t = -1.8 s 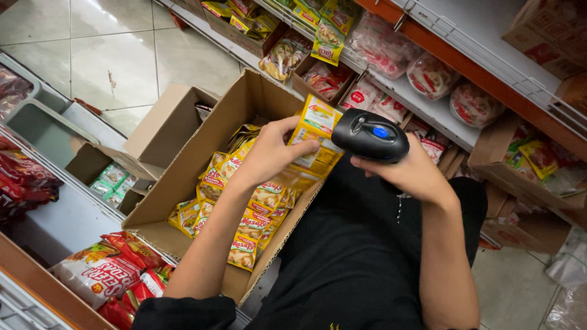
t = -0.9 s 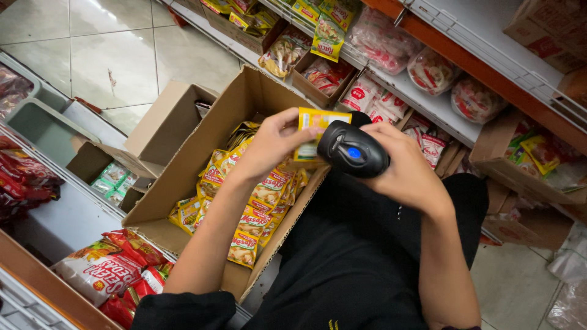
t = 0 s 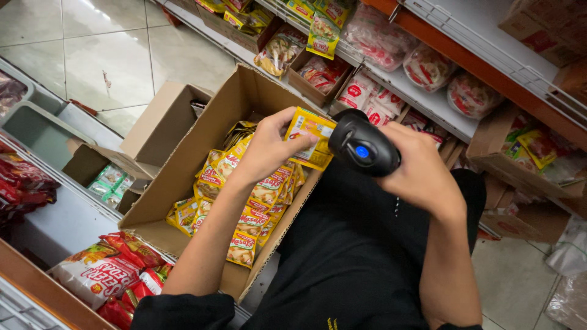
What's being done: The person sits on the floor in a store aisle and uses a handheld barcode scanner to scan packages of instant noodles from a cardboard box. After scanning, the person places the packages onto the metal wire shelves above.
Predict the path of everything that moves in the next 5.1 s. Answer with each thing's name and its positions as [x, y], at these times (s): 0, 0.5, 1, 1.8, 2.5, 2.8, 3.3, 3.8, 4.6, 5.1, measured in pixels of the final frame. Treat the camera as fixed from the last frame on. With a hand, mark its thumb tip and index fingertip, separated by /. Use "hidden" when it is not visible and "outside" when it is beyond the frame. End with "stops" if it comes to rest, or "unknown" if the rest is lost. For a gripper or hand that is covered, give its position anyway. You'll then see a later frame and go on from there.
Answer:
black handheld barcode scanner: [363, 145] [357, 149] [357, 148] [352, 148] [351, 147] [354, 138] [377, 130] [470, 72] [338, 105] [374, 110]
strip of yellow Masako sachets: [310, 138] [308, 139] [308, 139] [306, 136] [306, 136] [308, 141] [311, 150] [351, 92] [257, 119] [289, 75]
left hand: [315, 138]/[316, 126] [313, 141]/[315, 126] [314, 140]/[314, 125] [313, 138]/[314, 123] [315, 137]/[316, 117] [309, 127]/[314, 123] [271, 97]/[285, 102] [287, 116]/[289, 121] [236, 92]/[231, 77] [275, 51]/[283, 12]
right hand: [376, 172]/[371, 141] [368, 176]/[367, 146] [369, 174]/[367, 146] [364, 172]/[365, 144] [360, 175]/[357, 140] [341, 171]/[339, 151] [362, 161]/[346, 130] [463, 90]/[435, 61] [326, 122]/[312, 102] [350, 129]/[348, 117]

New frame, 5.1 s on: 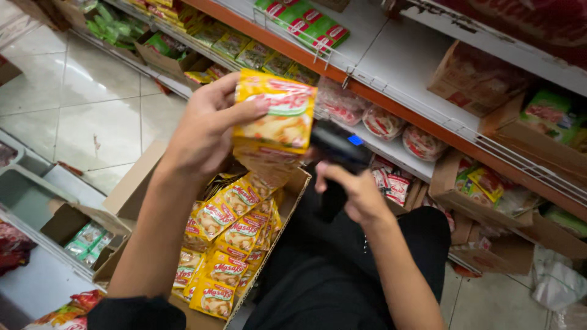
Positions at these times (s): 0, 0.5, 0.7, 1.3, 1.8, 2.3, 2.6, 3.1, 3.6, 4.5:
black handheld barcode scanner: [339, 152] [446, 87] [535, 48] outside outside outside [581, 134] [542, 142] [471, 166] [482, 175]
strip of yellow Masako sachets: [272, 124] [339, 114] [361, 107] [536, 27] [571, 60] [467, 120] [451, 138] [444, 155] [444, 126] [422, 159]
left hand: [262, 108]/[269, 85] [380, 86]/[387, 42] [436, 61]/[446, 34] unknown
right hand: [322, 166]/[320, 158] [405, 91]/[414, 76] [478, 54]/[494, 36] outside outside [581, 79]/outside [507, 131]/[548, 113] [483, 142]/[500, 136] [436, 167]/[455, 158] [443, 171]/[464, 157]

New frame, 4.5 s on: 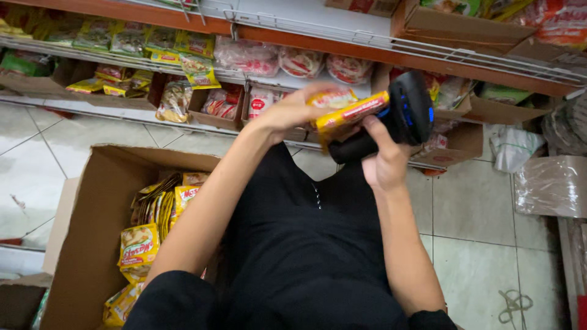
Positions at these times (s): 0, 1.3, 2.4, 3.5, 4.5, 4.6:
black handheld barcode scanner: [406, 110] [384, 135] [387, 112] outside outside outside
strip of yellow Masako sachets: [347, 112] [352, 171] [330, 141] outside outside outside
left hand: [334, 111]/[330, 85] [332, 175]/[348, 151] [326, 136]/[323, 117] [397, 3]/outside outside outside
right hand: [367, 120]/[384, 96] [365, 158]/[354, 149] [363, 131]/[366, 118] outside outside outside

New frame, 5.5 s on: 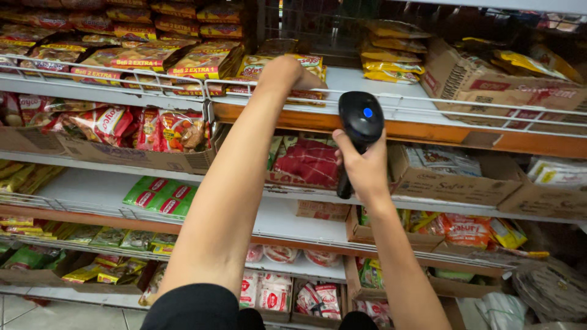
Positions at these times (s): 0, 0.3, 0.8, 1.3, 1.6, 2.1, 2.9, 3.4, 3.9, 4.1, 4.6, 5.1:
black handheld barcode scanner: [360, 119] [331, 157] [231, 315] outside outside outside outside outside outside outside outside [247, 312]
left hand: [326, 93]/[301, 79] [305, 72]/[295, 59] outside outside outside outside outside outside outside outside outside outside
right hand: [336, 131]/[350, 123] [309, 171]/[314, 170] outside outside outside outside outside outside outside outside outside outside/[232, 328]

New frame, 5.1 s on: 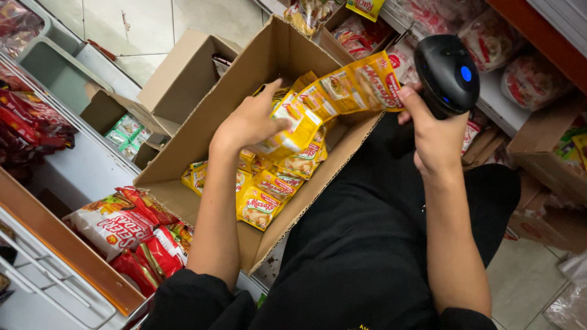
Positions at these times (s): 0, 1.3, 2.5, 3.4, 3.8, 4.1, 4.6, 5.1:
black handheld barcode scanner: [447, 75] [334, 118] [373, 113] [372, 111] [407, 110] [397, 115] [374, 132] [373, 130]
strip of yellow Masako sachets: [321, 103] [296, 124] [321, 97] [327, 94] [344, 103] [341, 115] [324, 110] [330, 102]
left hand: [286, 124]/[277, 80] [304, 101]/[312, 78] [311, 97]/[307, 94] [320, 100]/[318, 96] [324, 131]/[321, 111] [320, 134]/[322, 108] [320, 120]/[322, 81] [327, 116]/[324, 76]
right hand: [401, 91]/[413, 85] [313, 156]/[337, 104] [372, 141]/[375, 113] [348, 136]/[364, 101] [376, 136]/[376, 113] [369, 138]/[378, 125] [375, 160]/[377, 131] [353, 160]/[358, 131]

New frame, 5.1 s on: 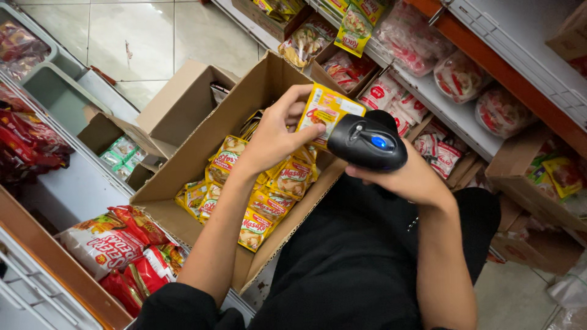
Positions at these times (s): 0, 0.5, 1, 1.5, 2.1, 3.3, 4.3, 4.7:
black handheld barcode scanner: [368, 143] [395, 121] [360, 150] [372, 132] [364, 143] [364, 139] [374, 123] [382, 115]
strip of yellow Masako sachets: [327, 116] [326, 132] [317, 129] [328, 114] [320, 130] [320, 123] [323, 117] [323, 113]
left hand: [324, 130]/[321, 93] [322, 139]/[318, 118] [320, 137]/[316, 107] [319, 143]/[324, 93] [318, 135]/[320, 106] [318, 130]/[318, 95] [315, 128]/[314, 89] [308, 135]/[309, 124]
right hand: [349, 171]/[353, 144] [364, 144]/[368, 128] [364, 177]/[365, 151] [350, 161]/[350, 138] [364, 170]/[369, 148] [360, 165]/[366, 133] [350, 148]/[353, 132] [357, 140]/[359, 125]

